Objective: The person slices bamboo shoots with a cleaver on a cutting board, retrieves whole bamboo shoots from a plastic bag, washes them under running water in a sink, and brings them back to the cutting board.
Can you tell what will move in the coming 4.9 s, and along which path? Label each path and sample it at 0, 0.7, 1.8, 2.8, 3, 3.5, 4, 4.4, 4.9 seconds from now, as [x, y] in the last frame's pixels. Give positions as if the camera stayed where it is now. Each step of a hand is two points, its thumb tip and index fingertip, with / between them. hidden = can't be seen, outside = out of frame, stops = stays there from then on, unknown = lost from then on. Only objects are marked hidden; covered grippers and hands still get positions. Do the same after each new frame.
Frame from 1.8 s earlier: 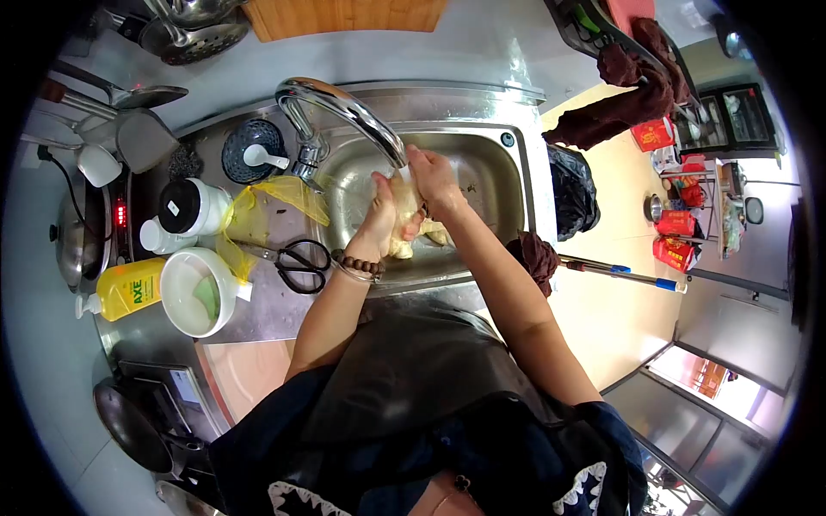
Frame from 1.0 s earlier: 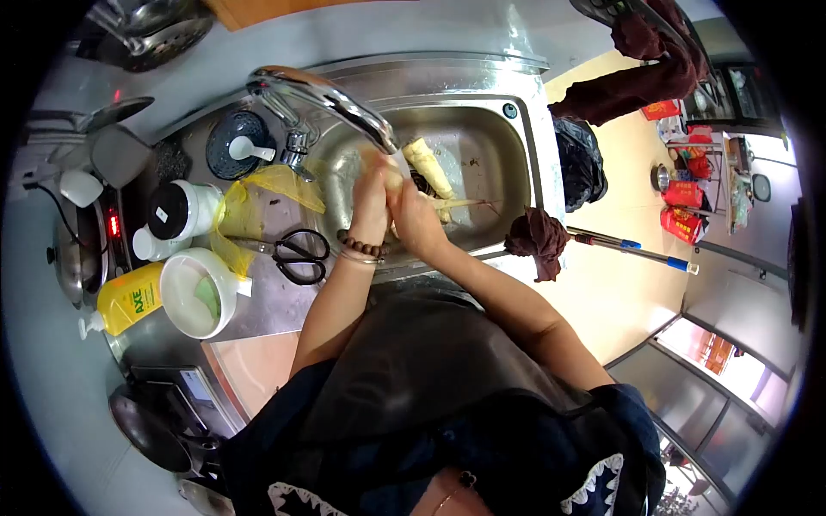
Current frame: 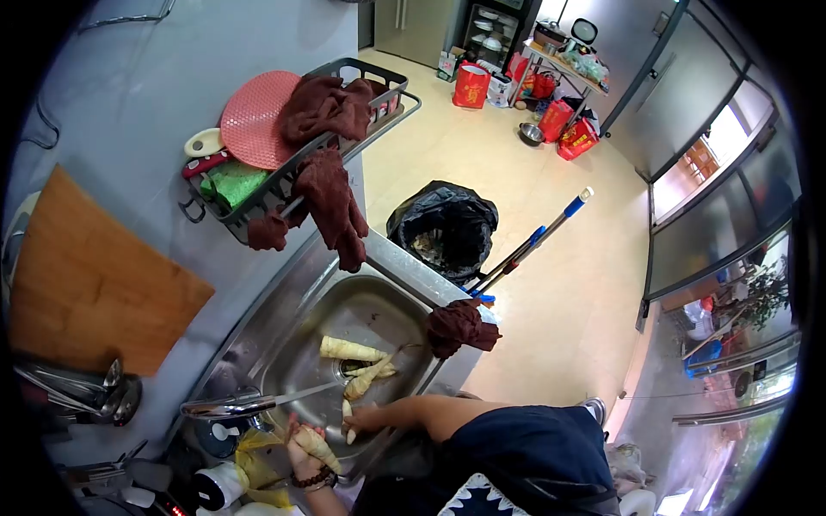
peeled bamboo shoot: [316, 448] [346, 440] [331, 451] [305, 427] [314, 431] [329, 439] [335, 442] [335, 433] [336, 435]
peeled bamboo shoot: [348, 419] [313, 403] [311, 400] [273, 406] [280, 415] [298, 418] [298, 410] [305, 410] [307, 414]
small peeled bamboo shoot: [374, 372] [374, 372] [374, 372] [374, 372] [374, 372] [321, 394] [332, 386] [327, 377] [320, 388]
left hand: [289, 426]/[297, 419] [334, 414]/[336, 405] [317, 412]/[337, 413] [270, 403]/[290, 397] [270, 417]/[283, 403] [320, 420]/[311, 408] [321, 414]/[320, 398] [318, 412]/[306, 404] [321, 414]/[306, 406]
right hand: [354, 428]/[353, 424] [293, 405]/[293, 390] [290, 379]/[293, 381] [342, 373]/[330, 369] [352, 418]/[342, 415] [306, 406]/[302, 391] [315, 385]/[306, 371] [307, 391]/[309, 383] [300, 398]/[307, 400]

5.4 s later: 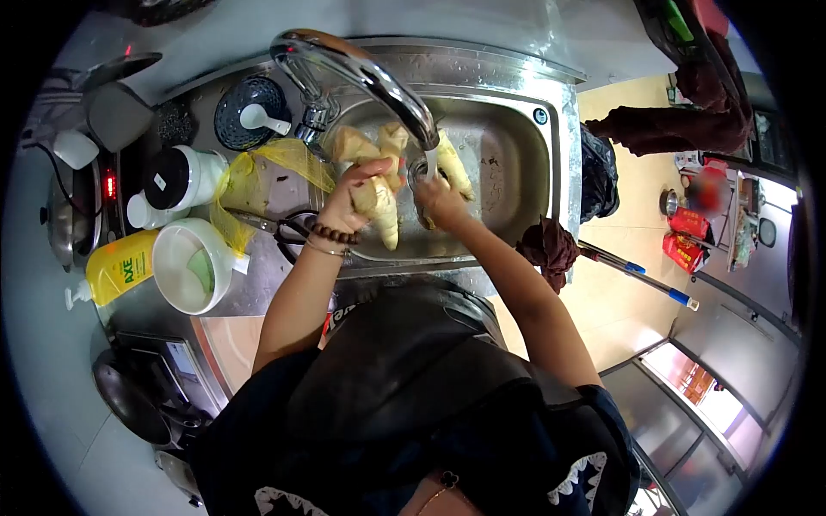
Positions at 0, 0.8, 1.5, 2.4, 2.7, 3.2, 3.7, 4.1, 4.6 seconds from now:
peeled bamboo shoot: [379, 209] [377, 238] [373, 215] [361, 222] [365, 216] [410, 177] [424, 209] [405, 218] [341, 377]
peeled bamboo shoot: [355, 147] [347, 177] [340, 132] [339, 151] [330, 158] [352, 141] [411, 160] [356, 200] [325, 386]
small peeled bamboo shoot: [392, 144] [376, 172] [374, 136] [380, 154] [365, 146] [400, 129] [442, 125] [424, 190] hidden
long thin-tipped bamboo shoot: [430, 206] [412, 195] [391, 171] [405, 181] [382, 228] stops
left hand: [380, 168]/[393, 160] [369, 190]/[385, 188] [367, 165]/[399, 150] [360, 173]/[386, 172] [349, 170]/[369, 165] [392, 148]/[381, 135] [432, 186]/[417, 168] [388, 196]/[388, 195] [361, 384]/[331, 372]
right hand: [422, 194]/[417, 180] [382, 146]/[389, 124] [432, 175]/[446, 136] [442, 137]/[444, 141] [422, 165]/[427, 154] [401, 188]/[408, 159] [421, 136]/[433, 101] [419, 149]/[413, 161] [389, 206]/[377, 171]

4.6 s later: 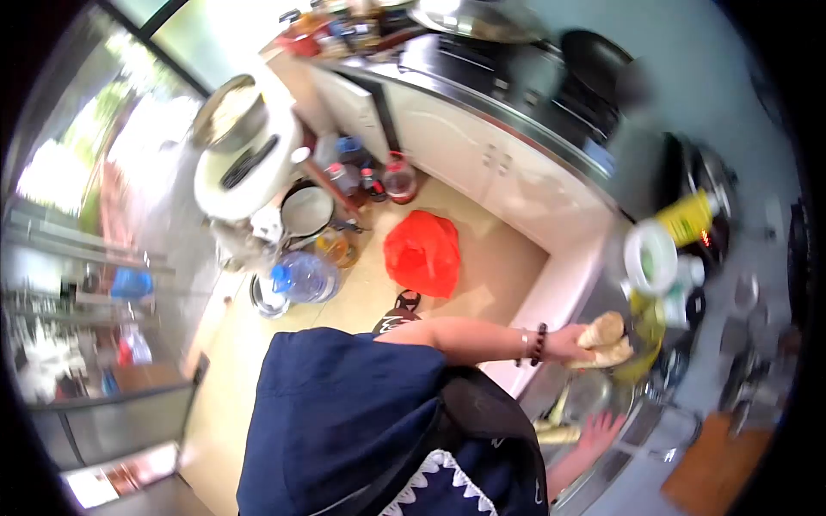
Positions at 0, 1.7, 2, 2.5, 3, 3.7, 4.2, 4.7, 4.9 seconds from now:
long thin-tipped bamboo shoot: [654, 431] [654, 431] [630, 434] [691, 463] [727, 464] [712, 457] [702, 461] [715, 459] [710, 452]
thick peeled bamboo shoot: [558, 435] [558, 435] [558, 435] [558, 435] [558, 435] [558, 435] [568, 434] [612, 445] [619, 415]
left hand: [593, 361]/[607, 345] [548, 68]/[549, 69] [602, 410]/[617, 408] [591, 417]/[607, 414] [594, 444]/[599, 440] [568, 410]/[575, 402] [610, 425]/[617, 422] [616, 434]/[620, 432] [615, 416]/[614, 418]
right hand: [626, 421]/[622, 414] [554, 413]/[548, 416] [553, 406]/[548, 421] [615, 416]/[615, 431] [610, 436]/[607, 439] [603, 495]/[608, 480] [564, 423]/[576, 441] [607, 436]/[601, 449] [614, 416]/[608, 425]

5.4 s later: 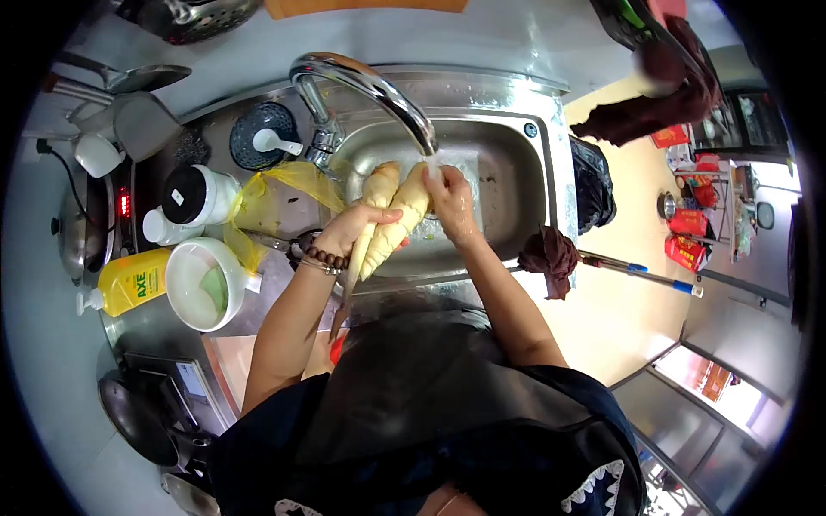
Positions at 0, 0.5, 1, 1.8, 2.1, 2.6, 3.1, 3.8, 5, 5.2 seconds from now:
long thin-tipped bamboo shoot: [370, 210] [382, 210] [377, 202] [398, 196] [372, 199] [383, 201] [387, 206] [379, 210] [427, 230] [428, 233]
thick peeled bamboo shoot: [399, 217] [414, 221] [409, 213] [416, 195] [406, 206] [412, 191] [410, 186] [414, 188] [427, 200] [441, 199]
left hand: [398, 212]/[405, 217] [410, 219]/[416, 217] [404, 220]/[408, 202] [413, 230]/[397, 199] [397, 206]/[413, 196] [406, 224]/[404, 212] [397, 230]/[393, 207] [395, 234]/[391, 198] [405, 193]/[419, 176] [408, 192]/[419, 176]
right hand: [425, 172]/[428, 177] [441, 178]/[442, 180] [436, 189]/[437, 176] [411, 173]/[417, 165] [423, 157]/[414, 161] [414, 166]/[417, 153] [412, 173]/[408, 158] [414, 178]/[412, 163] [414, 200]/[427, 186] [421, 178]/[432, 174]

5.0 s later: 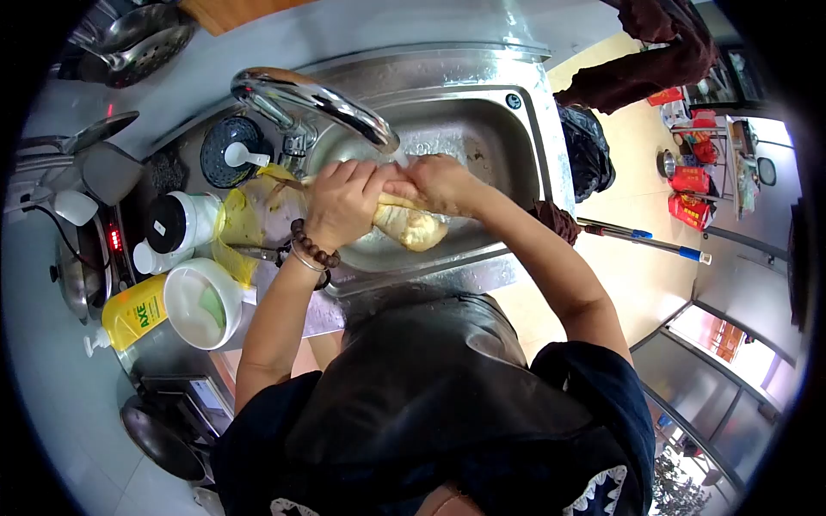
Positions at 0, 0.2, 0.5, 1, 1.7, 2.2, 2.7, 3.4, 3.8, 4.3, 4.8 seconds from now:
small peeled bamboo shoot: hidden hidden hidden hidden hidden [421, 185] [411, 185] [385, 184] [379, 178] [390, 187] [397, 182]
long thin-tipped bamboo shoot: [408, 226] [409, 229] [416, 220] [361, 168] [391, 130] [335, 262] [137, 416] [279, 226] [302, 206] [318, 203] [325, 219]
thick peeled bamboo shoot: [400, 197] [416, 193] [401, 186] [450, 198] [442, 213] [328, 233] [92, 395] [334, 192] [316, 167] [337, 172] [350, 189]
left hand: [378, 190]/[390, 171] [381, 190]/[390, 171] [381, 187]/[389, 166] [375, 172]/[379, 146] [381, 168]/[379, 130] [302, 256]/[302, 227] [110, 387]/[84, 340] [328, 258]/[327, 228] [334, 199]/[347, 187] [352, 194]/[357, 185] [355, 212]/[373, 200]
right hand: [389, 196]/[404, 179] [396, 171]/[409, 164] [404, 176]/[411, 165] [458, 166]/[435, 203] [444, 193]/[430, 210] [431, 202]/[436, 181] [399, 183]/[394, 155] [368, 155]/[378, 174] [381, 182]/[385, 159] [397, 174]/[394, 167] [386, 176]/[404, 131]

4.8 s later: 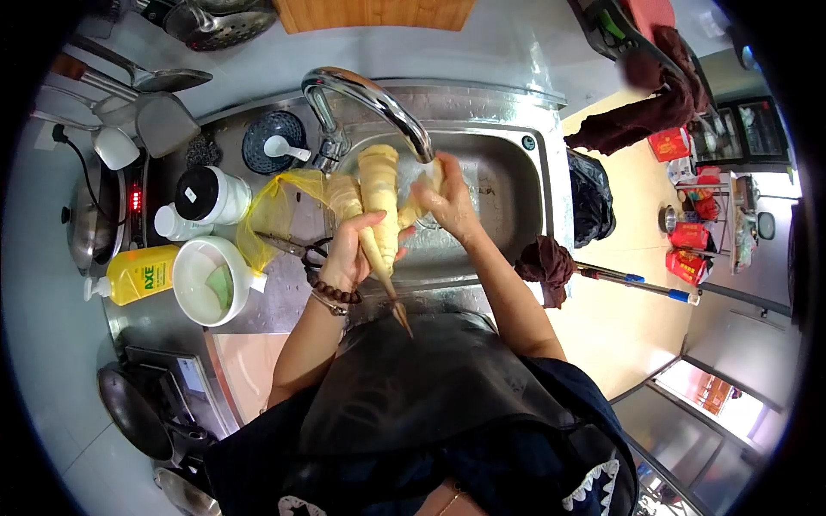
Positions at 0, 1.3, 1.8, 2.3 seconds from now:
small peeled bamboo shoot: [421, 196] [413, 224] hidden hidden
long thin-tipped bamboo shoot: [352, 217] [355, 214] [253, 290] [344, 485]
thick peeled bamboo shoot: [379, 193] [389, 198] [283, 259] [337, 473]
left hand: [381, 213]/[396, 208] [393, 235]/[402, 230] [301, 312]/[286, 275] [372, 470]/[363, 464]
right hand: [412, 188]/[433, 153] [445, 208]/[449, 198] [341, 178]/[345, 174] [373, 254]/[375, 238]

